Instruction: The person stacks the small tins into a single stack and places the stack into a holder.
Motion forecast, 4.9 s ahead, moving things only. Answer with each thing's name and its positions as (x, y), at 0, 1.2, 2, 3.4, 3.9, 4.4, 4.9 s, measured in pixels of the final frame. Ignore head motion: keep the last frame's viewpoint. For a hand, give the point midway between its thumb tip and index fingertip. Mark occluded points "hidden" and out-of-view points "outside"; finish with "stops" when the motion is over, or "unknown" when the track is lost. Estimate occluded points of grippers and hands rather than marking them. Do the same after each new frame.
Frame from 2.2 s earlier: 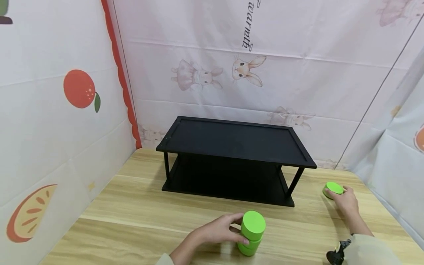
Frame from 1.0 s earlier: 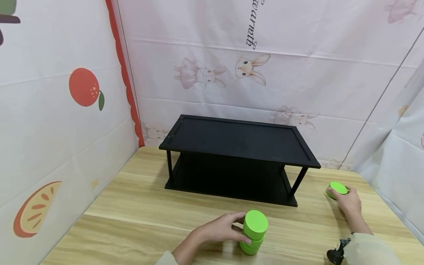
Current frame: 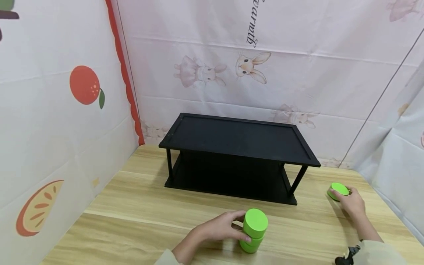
small green tin: (339, 191) (337, 195) (336, 193) (327, 195) (324, 196) (322, 195) (319, 194)
right hand: (337, 187) (334, 191) (332, 190) (322, 191) (319, 192) (317, 190) (313, 190)

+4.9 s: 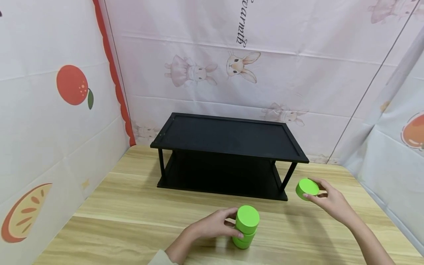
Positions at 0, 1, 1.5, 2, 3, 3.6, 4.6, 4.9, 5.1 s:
small green tin: (307, 189) (301, 190) (297, 190) (294, 191) (287, 192) (281, 195) (268, 201) (262, 204) (259, 204)
right hand: (302, 186) (296, 186) (292, 187) (288, 188) (281, 190) (275, 193) (262, 199) (256, 202) (253, 203)

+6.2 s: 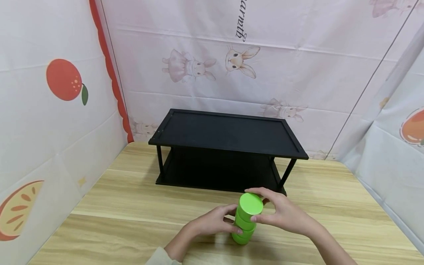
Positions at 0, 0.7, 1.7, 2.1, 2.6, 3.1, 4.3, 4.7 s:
left hand: (242, 221) (242, 221) (242, 222) (241, 228) (239, 231) stops
right hand: (245, 205) (246, 208) (245, 217) (245, 222) (242, 228) (240, 231) stops

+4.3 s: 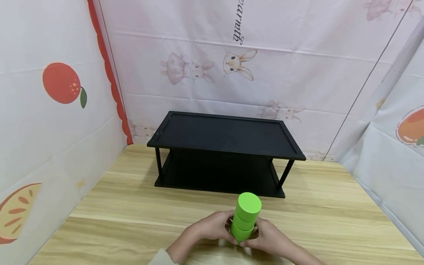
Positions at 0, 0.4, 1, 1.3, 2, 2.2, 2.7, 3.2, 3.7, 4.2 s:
small green tin: (248, 206) (249, 204) (246, 199) (245, 197) (243, 194) (243, 193) (243, 193) (244, 190) (245, 187) (246, 183)
stack of green tins: (242, 227) (242, 225) (241, 222) (241, 221) (239, 217) (239, 217) (239, 216) (239, 213) (239, 210) (240, 206)
left hand: (236, 233) (236, 231) (235, 228) (236, 227) (234, 225) (234, 224) (233, 223) (234, 220) (234, 217) (234, 213)
right hand: (237, 232) (236, 231) (237, 228) (237, 227) (234, 224) (234, 224) (234, 223) (235, 221) (234, 218) (235, 214)

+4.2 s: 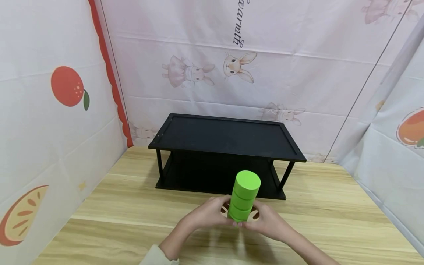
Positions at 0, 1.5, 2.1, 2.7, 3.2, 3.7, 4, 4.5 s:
small green tin: (247, 184) (248, 171) (246, 166) (244, 162) (243, 160) (242, 156) (242, 154) (242, 152)
stack of green tins: (240, 208) (243, 197) (241, 192) (239, 188) (239, 186) (238, 183) (237, 181) (237, 179)
left hand: (235, 215) (237, 204) (236, 200) (234, 196) (233, 194) (232, 191) (231, 189) (231, 187)
right hand: (236, 215) (239, 205) (238, 200) (236, 196) (236, 194) (235, 191) (235, 190) (235, 187)

